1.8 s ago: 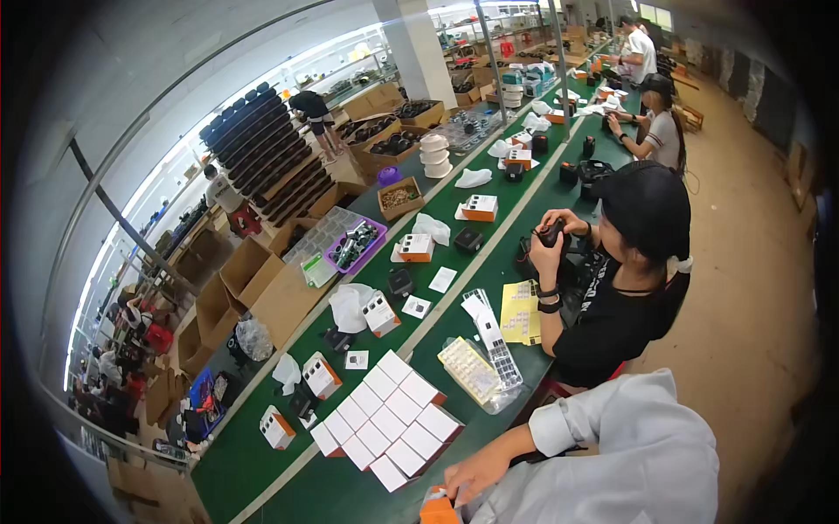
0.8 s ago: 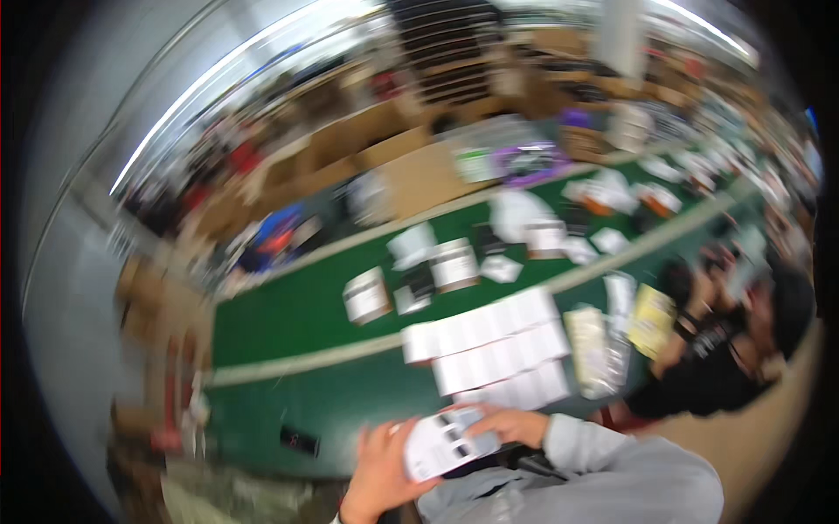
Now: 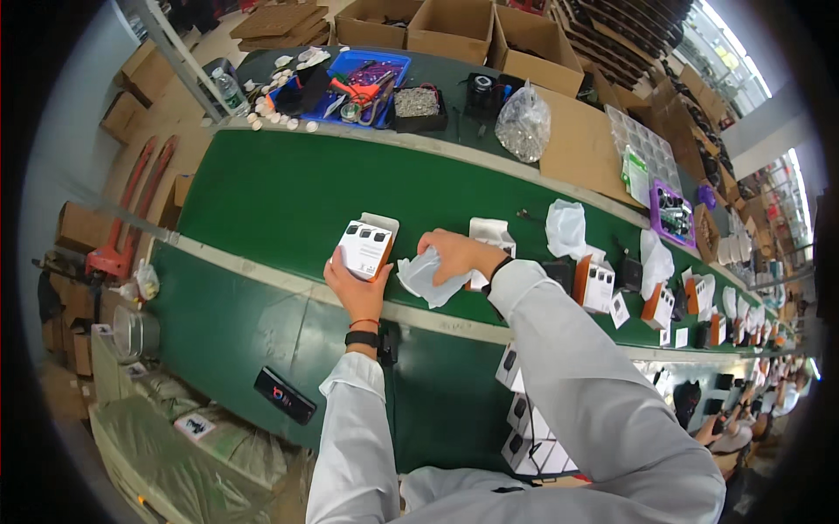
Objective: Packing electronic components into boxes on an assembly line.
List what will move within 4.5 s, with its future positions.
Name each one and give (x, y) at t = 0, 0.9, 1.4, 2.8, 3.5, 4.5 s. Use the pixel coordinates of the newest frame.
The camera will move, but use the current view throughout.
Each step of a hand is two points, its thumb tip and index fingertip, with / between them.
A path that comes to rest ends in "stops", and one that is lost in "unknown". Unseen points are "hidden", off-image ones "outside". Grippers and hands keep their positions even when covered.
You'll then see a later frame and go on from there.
white and orange product box: (367, 246) (501, 260) stops
white and orange product box: hidden hidden hidden (578, 495) hidden (546, 513)
white plastic bag: (430, 276) (447, 261) (541, 230) stops
small black speaker: hidden (465, 244) (556, 286) stops
small white booklet: (459, 342) (445, 274) stops
left hand: (386, 266)/(337, 247) (365, 316)/(346, 304) (416, 373)/(412, 362) (565, 498)/(565, 478) (557, 514)/(568, 484) outside/(533, 498)
right hand: (437, 284)/(420, 252) (450, 270)/(450, 254) (486, 347)/(491, 320) (546, 508)/(575, 479) outside (560, 495)/(555, 467)

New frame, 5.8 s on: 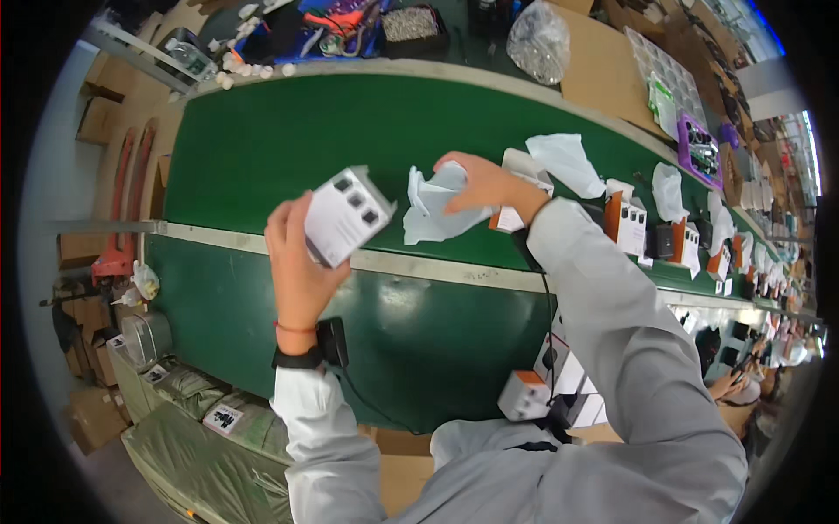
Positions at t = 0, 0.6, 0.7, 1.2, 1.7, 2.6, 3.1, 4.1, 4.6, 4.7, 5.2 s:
white and orange product box: (346, 216) (365, 185) (365, 185) (363, 174) (357, 192) (368, 163) stops
white and orange product box: (524, 396) (524, 396) (524, 396) (524, 396) (524, 396) (505, 431) (537, 444) (559, 489) (549, 471) stops
white plastic bag: (439, 206) (467, 184) (456, 191) (449, 104) stops
small white booklet: hidden (376, 143) (376, 143) (372, 146) (550, 200) stops
left hand: (339, 254)/(310, 196) (428, 295)/(400, 273) (448, 324)/(427, 301) (387, 210)/(325, 186) (378, 232)/(334, 199) (513, 471)/(502, 417) (550, 472)/(540, 442) (554, 507)/(565, 461) (546, 495)/(546, 454) (543, 488)/(548, 451) (560, 494)/(566, 465)
right hand: (447, 210)/(434, 170) (455, 218)/(451, 212) (465, 214)/(463, 211) (491, 217)/(495, 181) (562, 385)/(565, 365) (534, 472)/(542, 431) (552, 465)/(557, 430) (585, 510)/(583, 492) (574, 493)/(570, 472) (571, 487)/(574, 468) (570, 462)/(557, 452)

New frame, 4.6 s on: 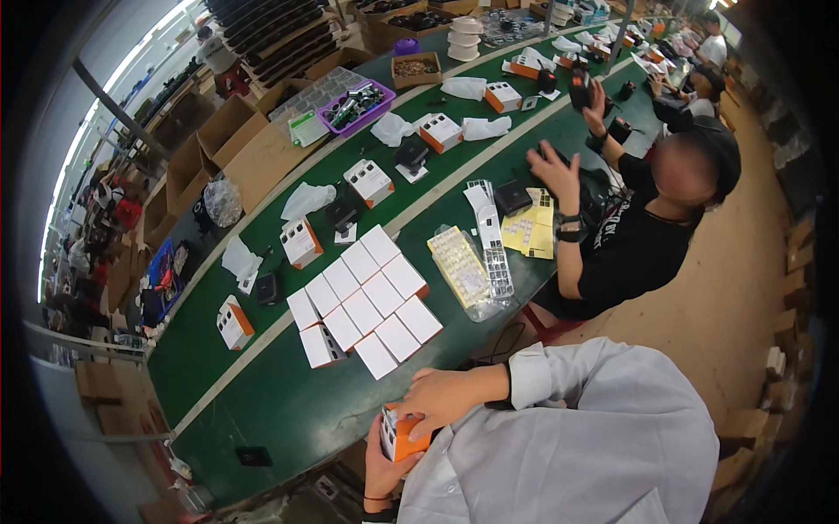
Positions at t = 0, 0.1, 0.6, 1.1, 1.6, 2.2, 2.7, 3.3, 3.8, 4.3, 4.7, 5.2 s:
white and orange product box: (404, 431) (401, 430) (400, 433) (362, 425) (261, 410) (203, 382) (207, 350) (223, 323) stops
white and orange product box: (320, 346) (320, 346) (320, 346) (320, 346) (320, 346) (320, 346) (320, 346) (320, 346) (320, 346) (324, 366) (311, 403) (361, 465)
white plastic bag: hidden hidden hidden hidden (320, 379) (251, 315) (258, 308) (242, 309) (215, 278) stops
left hand: (420, 456)/(385, 416) (420, 451)/(379, 413) (420, 449)/(374, 415) (350, 441)/(334, 420) (244, 441)/(229, 412) (198, 400)/(175, 376) (211, 355)/(187, 355) (276, 389)/(261, 387) (284, 382)/(266, 376) (340, 376)/(319, 366) (320, 418)/(304, 410) (386, 482)/(358, 432)
right hand: (420, 440)/(406, 421) (413, 435)/(406, 414) (396, 411)/(404, 410) (352, 384)/(349, 411) (282, 397)/(277, 404) (215, 330)/(214, 320) (236, 320)/(221, 302) (202, 313)/(195, 312) (280, 431)/(270, 419) (352, 409)/(333, 384) (342, 433)/(326, 385) (384, 449)/(350, 454)

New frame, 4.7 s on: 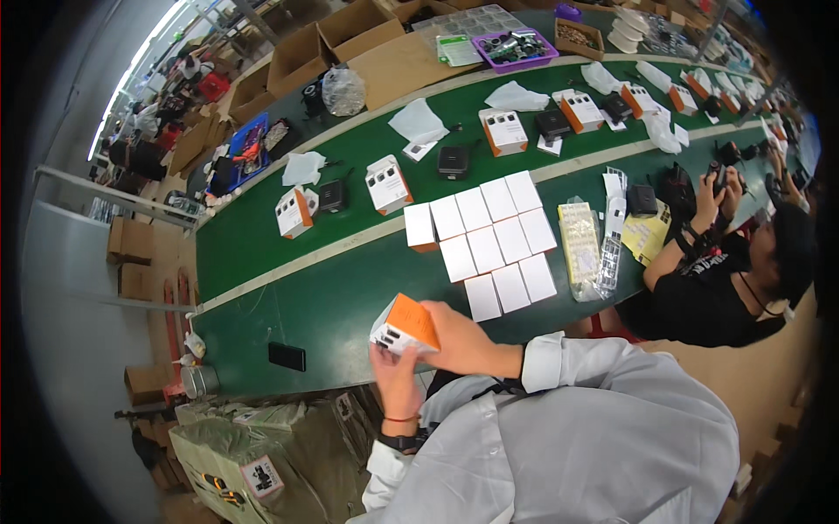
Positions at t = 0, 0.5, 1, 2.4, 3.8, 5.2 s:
white and orange product box: (405, 326) (443, 407) (427, 398) (321, 305) (278, 287) (308, 281)
white plastic bag: hidden hidden hidden (360, 285) (301, 217) (313, 166)
small white booklet: hidden hidden hidden hidden (292, 282) (328, 263)
left hand: (401, 344)/(380, 331) (450, 432)/(437, 371) (447, 430)/(418, 366) (306, 331)/(301, 272) (284, 306)/(255, 288) (301, 300)/(266, 277)
right hand: (421, 368)/(423, 312) (465, 397)/(431, 393) (452, 386)/(433, 372) (356, 284)/(339, 278) (299, 216)/(281, 203) (301, 256)/(307, 241)

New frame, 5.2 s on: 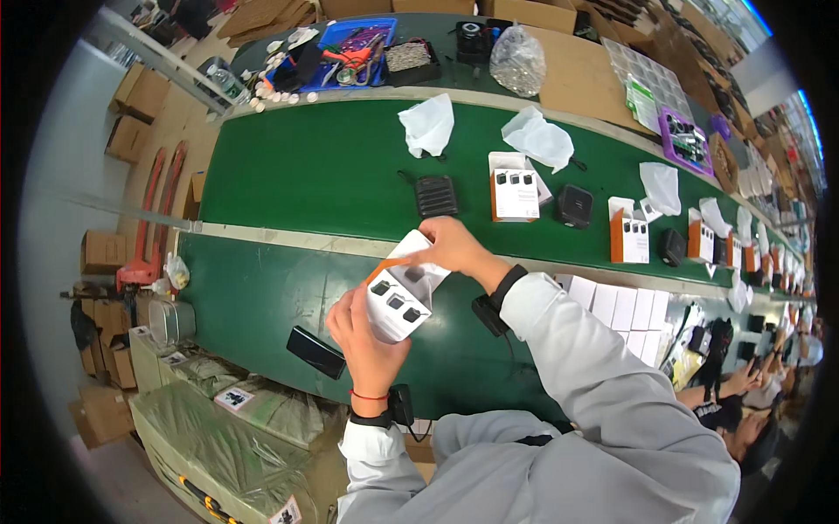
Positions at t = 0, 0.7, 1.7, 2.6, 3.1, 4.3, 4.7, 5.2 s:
white and orange product box: (401, 296) (398, 175) stops
white and orange product box: (573, 301) (573, 301) (573, 301) (568, 302) (532, 385) (556, 377) stops
small white booklet: (417, 266) (489, 165) stops
left hand: (398, 331)/(362, 287) (406, 262)/(378, 246) (574, 387)/(558, 354) (539, 307)/(567, 252) (508, 381)/(524, 345) (541, 386)/(530, 345) (425, 437)/(413, 429) outside
right hand: (406, 260)/(417, 239) (497, 365)/(491, 342) (599, 411)/(621, 389) (594, 396)/(638, 370) (597, 393)/(636, 370) (611, 367)/(641, 345) (609, 395)/(607, 394) (560, 428)/(564, 426)

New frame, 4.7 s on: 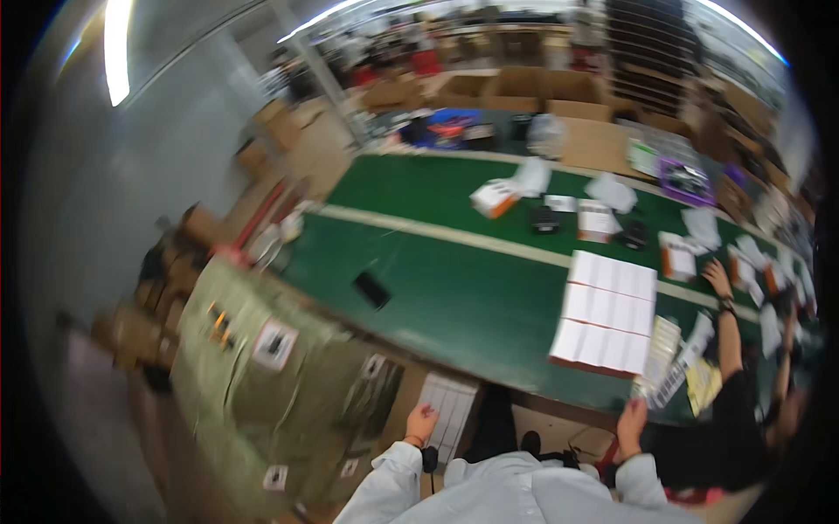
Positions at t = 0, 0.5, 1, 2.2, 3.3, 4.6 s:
large open cardboard carton: (443, 414) (443, 414) (443, 414) (435, 430) (435, 421) (435, 421)
row of white product boxes: hidden (435, 401) (435, 401) (435, 401) (459, 404) (458, 411)
left hand: (437, 417)/(430, 410) outside outside (401, 491)/(390, 491) (440, 405)/(426, 393) (443, 406)/(431, 399)
right hand: (626, 405)/(624, 405) (576, 460)/(581, 463) (485, 474)/(494, 471) (468, 458)/(472, 463) (496, 421)/(503, 422) (492, 411)/(496, 410)

